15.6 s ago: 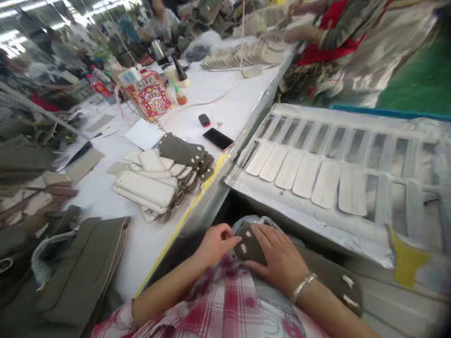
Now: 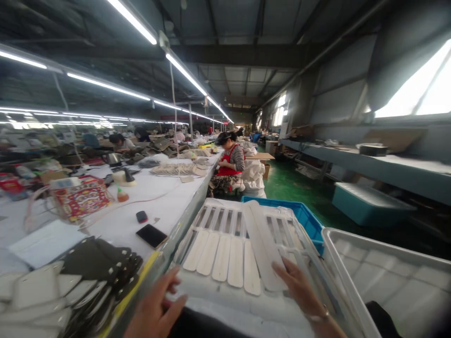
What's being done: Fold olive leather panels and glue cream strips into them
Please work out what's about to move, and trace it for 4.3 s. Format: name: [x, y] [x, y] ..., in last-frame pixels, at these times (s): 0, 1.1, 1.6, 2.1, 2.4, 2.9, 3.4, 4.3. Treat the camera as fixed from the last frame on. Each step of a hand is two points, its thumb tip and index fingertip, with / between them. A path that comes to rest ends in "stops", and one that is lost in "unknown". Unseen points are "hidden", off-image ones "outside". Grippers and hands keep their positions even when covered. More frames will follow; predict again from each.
cream rounded strip: [264, 244] outside outside outside outside [237, 332] outside outside
left hand: [192, 290]/[187, 266] outside outside outside unknown
right hand: [272, 264]/[266, 260] outside unknown

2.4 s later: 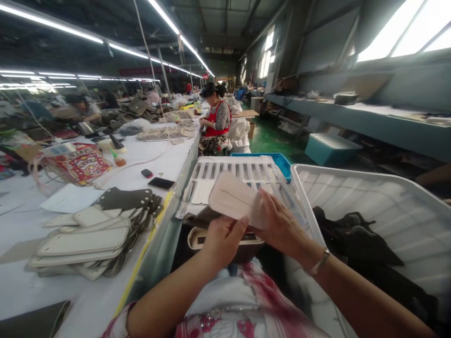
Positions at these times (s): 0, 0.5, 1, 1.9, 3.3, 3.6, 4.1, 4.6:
olive leather panel: [210, 217] [224, 214] [230, 221] hidden hidden hidden hidden hidden
cream rounded strip: [240, 201] [239, 195] [241, 203] [224, 229] [232, 234] stops
left hand: [248, 220]/[249, 224] [211, 224]/[209, 213] [218, 231]/[217, 231] [187, 230]/[188, 225] [236, 234]/[244, 226] [243, 237]/[253, 232] stops
right hand: [254, 226]/[263, 188] [248, 217]/[245, 191] [253, 222]/[246, 196] [235, 235]/[225, 217] [256, 219]/[249, 216] [260, 233]/[256, 226] [266, 232]/[255, 225] [263, 228]/[257, 224]

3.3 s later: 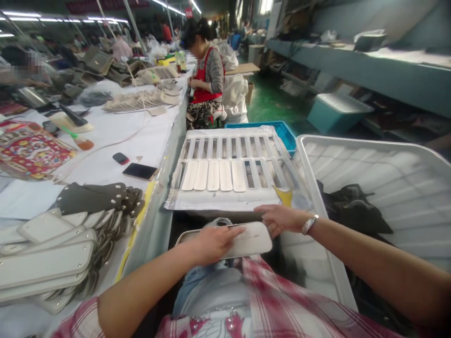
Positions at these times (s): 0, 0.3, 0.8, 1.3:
left hand: [232, 243]/[243, 231] [241, 247]/[254, 237] [242, 247]/[253, 238] [242, 244]/[250, 234]
right hand: [258, 221]/[249, 213] [262, 235]/[257, 222] [270, 235]/[255, 222] [267, 230]/[258, 221]

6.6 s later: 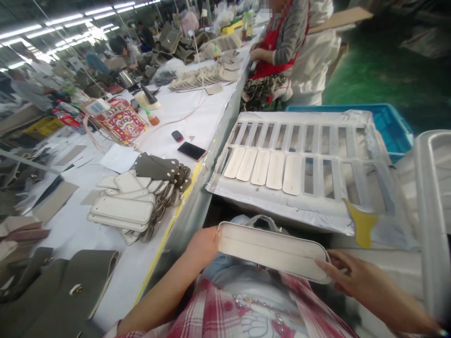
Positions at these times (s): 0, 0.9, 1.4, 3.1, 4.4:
left hand: [220, 231]/[220, 240] [304, 301]/[313, 266] [300, 284]/[311, 266] [217, 229]/[210, 240] [218, 235]/[214, 243]

